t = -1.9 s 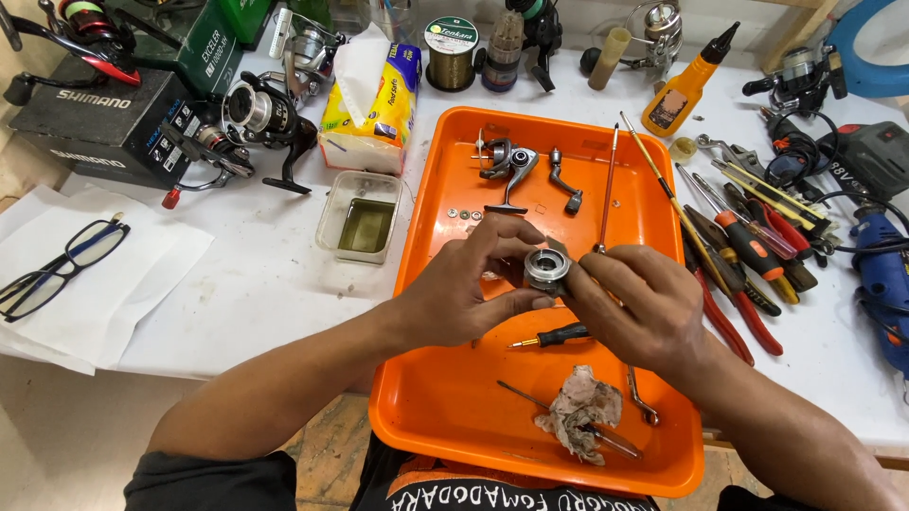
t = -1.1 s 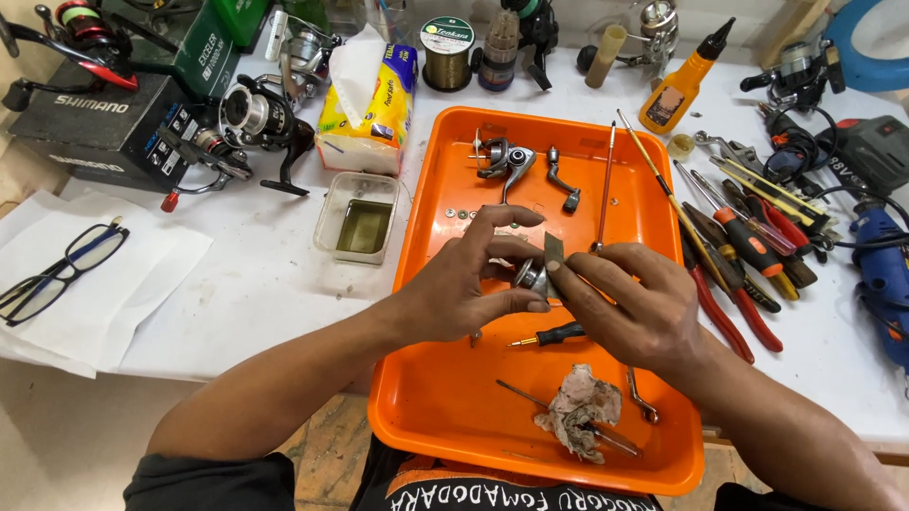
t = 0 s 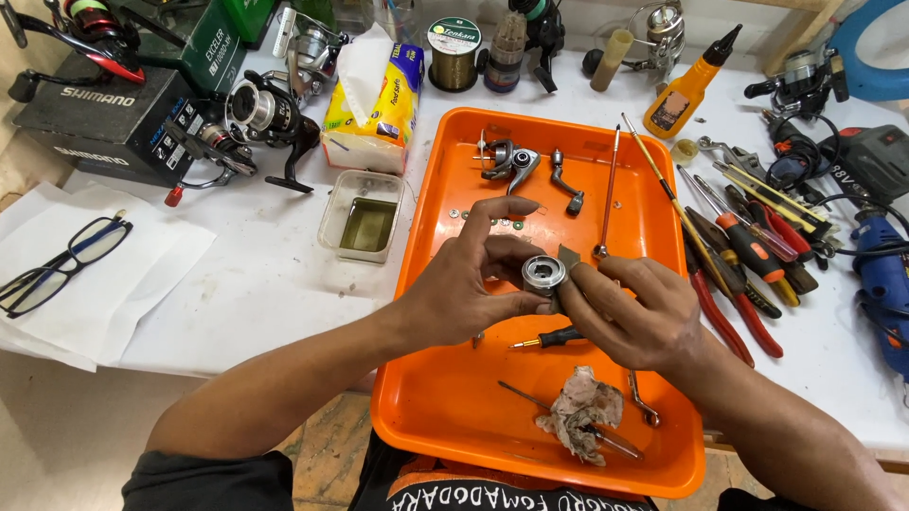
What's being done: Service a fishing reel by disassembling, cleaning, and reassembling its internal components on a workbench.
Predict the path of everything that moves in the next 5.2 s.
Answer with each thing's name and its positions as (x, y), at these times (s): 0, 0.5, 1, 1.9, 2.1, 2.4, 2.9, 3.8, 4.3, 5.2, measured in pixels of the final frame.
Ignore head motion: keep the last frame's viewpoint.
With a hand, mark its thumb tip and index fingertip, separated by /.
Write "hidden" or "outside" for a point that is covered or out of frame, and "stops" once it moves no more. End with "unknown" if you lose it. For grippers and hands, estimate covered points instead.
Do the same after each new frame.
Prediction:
silver metal reel spool: (543, 275) (550, 276) (555, 273) (553, 290) (552, 294) (556, 289) (561, 285) (558, 295) (561, 299) (563, 287)
small gray sandpaper piece: (567, 261) (569, 292) (574, 298) (573, 268) (566, 270) (576, 308) (579, 266) (579, 312) (580, 326) (580, 265)
left hand: (551, 311)/(534, 208) (552, 315)/(540, 209) (555, 315)/(546, 223) (559, 329)/(551, 282) (564, 334)/(563, 286) (561, 333)/(566, 292) (567, 323)/(561, 279) (558, 332)/(561, 289) (563, 340)/(562, 296) (565, 325)/(561, 279)
right hand: (579, 272)/(565, 286) (562, 290)/(566, 275) (569, 281)/(572, 281) (582, 288)/(572, 301) (574, 302)/(568, 294) (565, 310)/(573, 290) (588, 291)/(579, 298) (566, 309)/(571, 288) (588, 319)/(582, 307) (582, 296)/(589, 312)

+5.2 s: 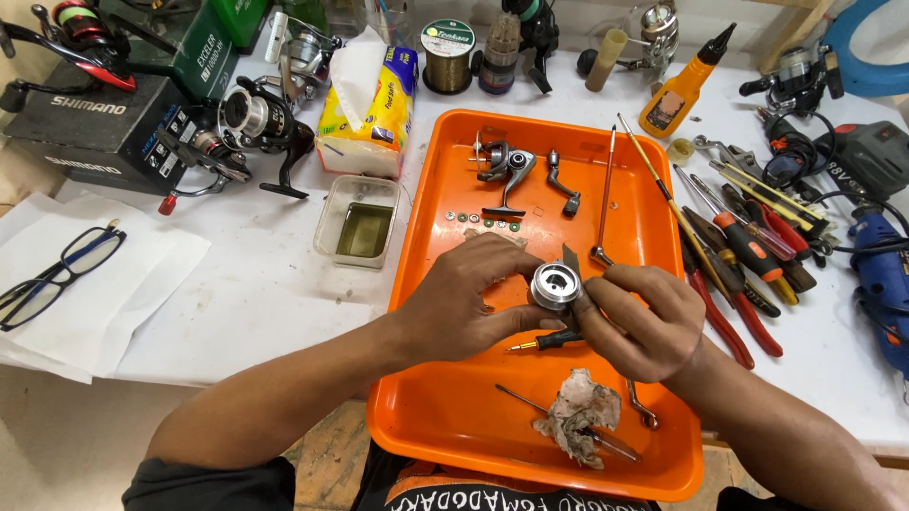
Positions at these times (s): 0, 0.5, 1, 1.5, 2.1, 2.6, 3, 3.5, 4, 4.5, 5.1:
small gray sandpaper piece: (572, 263) (560, 262) (577, 309) (573, 258) (565, 262) (579, 308) (571, 255) (573, 305) (572, 310) (572, 259) (559, 252)
right hand: (575, 294)/(583, 310) (568, 303)/(575, 298) (563, 313)/(578, 290) (576, 300)/(578, 302) (576, 301)/(582, 300) (566, 302)/(579, 290) (580, 286)/(578, 297) (564, 300)/(575, 293) (562, 307)/(570, 289) (574, 290)/(575, 298) (575, 289)/(578, 289)

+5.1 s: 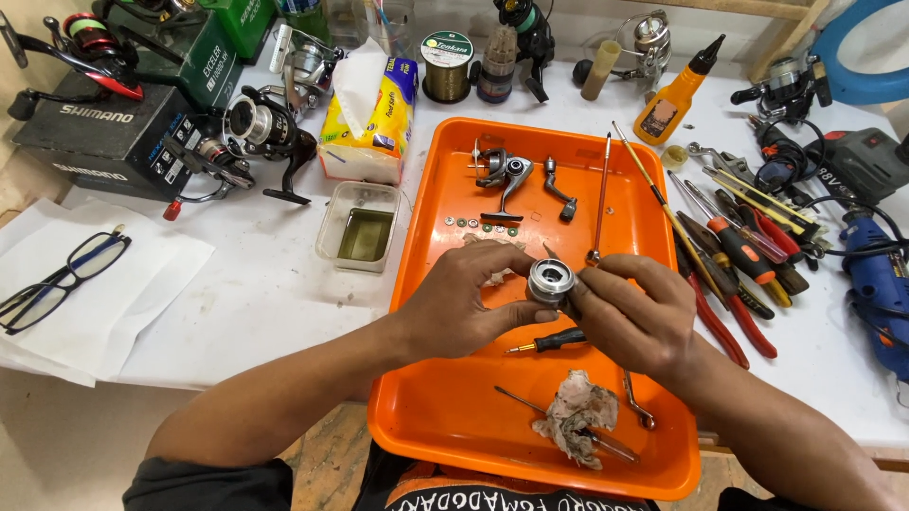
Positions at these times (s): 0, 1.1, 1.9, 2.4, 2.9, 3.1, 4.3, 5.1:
small gray sandpaper piece: (555, 255) (560, 262) (567, 317) (566, 265) (572, 316) (572, 313) (577, 266) (571, 312)
left hand: (550, 317)/(546, 276) (551, 319)/(543, 277) (549, 331)/(553, 293) (555, 322)/(548, 282) (549, 328)/(553, 292) (550, 326)/(550, 288) stops
right hand: (571, 291)/(574, 291) (570, 298)/(569, 302) (554, 311)/(563, 295) (574, 297)/(585, 304) (558, 311)/(570, 290) (561, 300)/(572, 295) (578, 304)/(581, 316) (566, 302)/(575, 299)

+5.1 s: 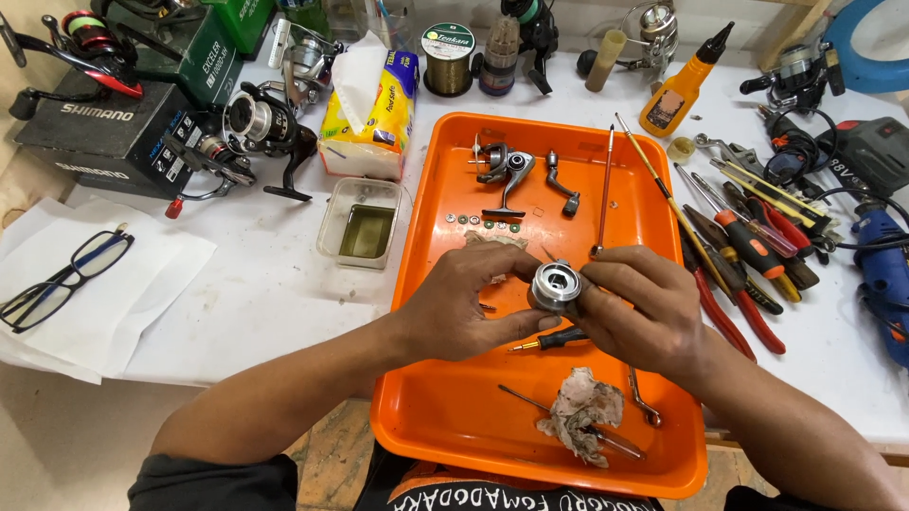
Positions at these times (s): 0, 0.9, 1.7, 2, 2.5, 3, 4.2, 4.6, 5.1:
small gray sandpaper piece: (571, 307) (574, 309) (562, 260) (572, 319) (561, 261) (566, 299) (566, 263) (564, 293) (575, 270)
right hand: (566, 296)/(575, 293) (564, 299)/(585, 289) (575, 292)/(579, 303) (563, 307)/(571, 291) (576, 295)/(577, 307) (557, 295)/(562, 277) (571, 308)/(559, 292) (557, 286)/(559, 276) (571, 281)/(578, 288)

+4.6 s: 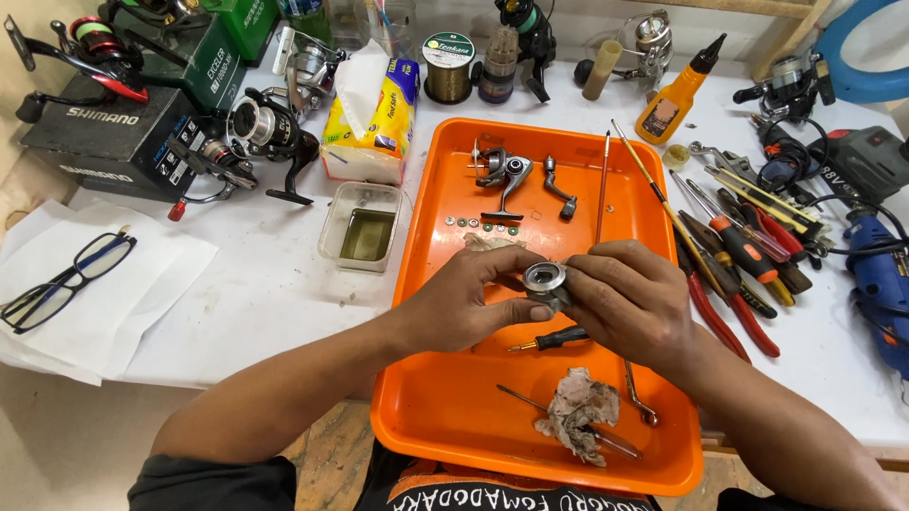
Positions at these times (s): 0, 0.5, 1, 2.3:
small gray sandpaper piece: (562, 295) (574, 273) (573, 306) (569, 311)
left hand: (552, 317)/(560, 273) (557, 311)/(557, 269) (556, 318)/(560, 282) (554, 320)/(541, 280)
right hand: (556, 289)/(558, 279) (570, 284)/(576, 290) (560, 292)/(568, 283) (572, 302)/(575, 306)

